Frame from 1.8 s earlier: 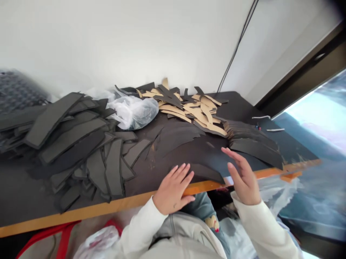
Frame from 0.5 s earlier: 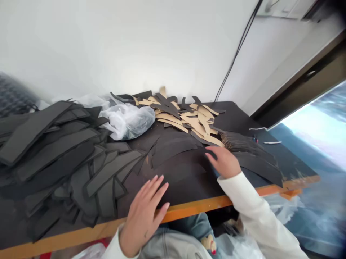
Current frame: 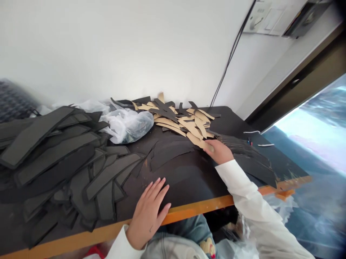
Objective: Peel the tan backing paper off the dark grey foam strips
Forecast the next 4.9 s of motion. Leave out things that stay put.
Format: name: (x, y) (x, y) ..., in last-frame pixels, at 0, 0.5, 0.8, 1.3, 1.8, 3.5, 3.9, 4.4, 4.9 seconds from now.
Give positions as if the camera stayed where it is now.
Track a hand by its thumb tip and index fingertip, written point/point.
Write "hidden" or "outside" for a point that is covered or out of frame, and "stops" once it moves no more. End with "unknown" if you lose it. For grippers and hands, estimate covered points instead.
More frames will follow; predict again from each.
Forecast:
dark grey adhesive foam strip: (199, 142) (167, 196) (155, 212) (150, 216) (157, 189) (150, 182) (162, 192) (171, 199) (178, 174)
tan backing paper: (199, 142) (167, 196) (152, 215) (157, 204) (161, 195) (300, 214) hidden hidden hidden
left hand: (168, 202)/(171, 186) (157, 190)/(159, 176) (164, 209)/(160, 207) (155, 205)/(155, 210) (165, 221)/(157, 180) (134, 188)/(123, 168) (143, 193)/(136, 173) (144, 203)/(144, 189) (162, 190)/(155, 178)
right hand: (207, 149)/(206, 142) (188, 207)/(184, 195) (169, 227)/(168, 217) (155, 220)/(157, 224) (163, 206)/(164, 214) (311, 219)/(314, 225) unknown

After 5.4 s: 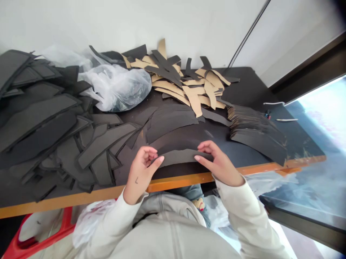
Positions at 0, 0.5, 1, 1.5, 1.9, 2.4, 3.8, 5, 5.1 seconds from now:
dark grey adhesive foam strip: (180, 156) (176, 146) (176, 147) (176, 147) (176, 147) (174, 148) (179, 147) (176, 150) (177, 151)
left hand: (163, 157)/(157, 153) (163, 149)/(162, 150) (163, 150)/(162, 151) (162, 151)/(162, 151) (162, 151)/(162, 151) (162, 151)/(162, 151) (180, 168)/(178, 146) (190, 182)/(185, 156) (186, 177)/(180, 151)
right hand: (196, 155)/(198, 149) (188, 144)/(190, 139) (189, 142)/(190, 139) (188, 143)/(186, 140) (188, 143)/(187, 141) (189, 144)/(180, 141) (188, 143)/(178, 140) (188, 147)/(188, 140) (187, 147)/(188, 141)

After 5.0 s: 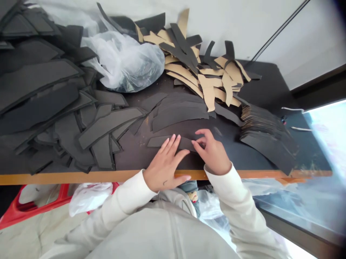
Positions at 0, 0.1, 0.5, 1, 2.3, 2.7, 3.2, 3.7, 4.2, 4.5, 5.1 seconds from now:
dark grey adhesive foam strip: (181, 143) (183, 144) (185, 144) (187, 146) (168, 143) (180, 145) (179, 143) (178, 142) (177, 139) stops
curved black fabric piece: (181, 143) (181, 143) (181, 143) (181, 143) (165, 151) (176, 153) (176, 147) (174, 145) (176, 141) stops
left hand: (191, 177)/(190, 151) (188, 172)/(185, 145) (191, 174)/(184, 143) (189, 174)/(186, 144) (152, 169)/(152, 148) (145, 173)/(156, 163) (146, 173)/(157, 164) (155, 159)/(160, 149) (157, 162)/(163, 160) (156, 167)/(163, 163) (156, 169)/(164, 165)
right hand: (194, 142)/(195, 135) (193, 142)/(195, 136) (194, 143)/(199, 144) (197, 143)/(199, 145) (179, 157)/(187, 142) (157, 161)/(157, 160) (158, 160)/(158, 162) (175, 147)/(176, 149) (176, 148)/(169, 146) (177, 148)/(169, 146) (177, 148)/(165, 147)

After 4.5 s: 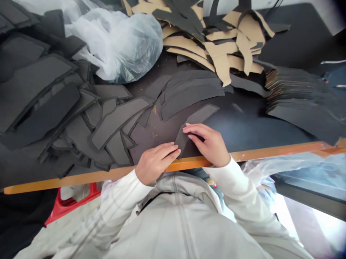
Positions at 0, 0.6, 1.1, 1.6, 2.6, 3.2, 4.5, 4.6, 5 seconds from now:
dark grey adhesive foam strip: (190, 124) (190, 123) (192, 125) (189, 156) (56, 86) stops
curved black fabric piece: (190, 125) (190, 124) (192, 127) (190, 157) (57, 88) stops
tan-backed grey foam strip: (221, 63) (221, 63) (221, 63) (221, 63) (221, 63) (220, 58) outside outside (210, 28)
left hand: (173, 156)/(180, 152) (174, 158)/(181, 154) (164, 184)/(172, 185) (179, 186)/(189, 178) (159, 143)/(168, 132) (172, 143)/(183, 131) (177, 148)/(188, 138) (174, 145)/(191, 136) (177, 145)/(189, 133)
right hand: (192, 134)/(183, 133) (193, 134)/(179, 135) (171, 166)/(162, 148) (227, 134)/(228, 113) (188, 145)/(181, 126) (223, 87)/(217, 80) outside outside (226, 97)/(220, 87)

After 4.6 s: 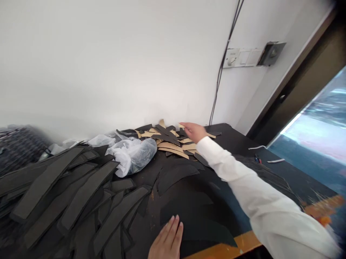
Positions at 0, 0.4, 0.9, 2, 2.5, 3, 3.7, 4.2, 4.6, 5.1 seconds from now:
tan-backed grey foam strip: (182, 126) (181, 141) stops
dark grey adhesive foam strip: (264, 190) (264, 190) (259, 199) (257, 247) (229, 225) (206, 224) (233, 221) (194, 257) outside outside
tan backing paper: hidden hidden hidden hidden hidden hidden (221, 208) (189, 221) (203, 233) (343, 237)
right hand: (182, 129)/(176, 124) (201, 181)/(195, 174) (245, 196)/(239, 190) outside (216, 248)/(208, 250) (205, 253)/(201, 248) (250, 233)/(244, 236) (232, 256)/(214, 239) (207, 231)/(209, 238) (330, 237)/outside

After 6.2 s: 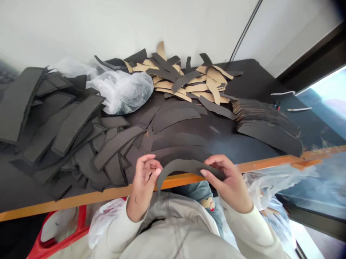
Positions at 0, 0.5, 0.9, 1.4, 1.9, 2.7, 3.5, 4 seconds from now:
dark grey adhesive foam strip: (185, 165) (184, 155) (184, 156) (183, 157) (183, 157) (180, 158) (199, 157) (199, 156)
left hand: (157, 168)/(153, 157) (167, 158)/(161, 155) (168, 158)/(167, 159) (168, 158)/(168, 160) (167, 158)/(168, 161) (160, 162)/(162, 156) (192, 180)/(192, 156) (192, 179)/(193, 156)
right hand: (202, 169)/(208, 164) (202, 154)/(207, 150) (199, 152)/(198, 153) (198, 153)/(197, 154) (198, 153)/(197, 154) (197, 153)/(196, 154) (215, 153)/(219, 155) (213, 151)/(216, 159)

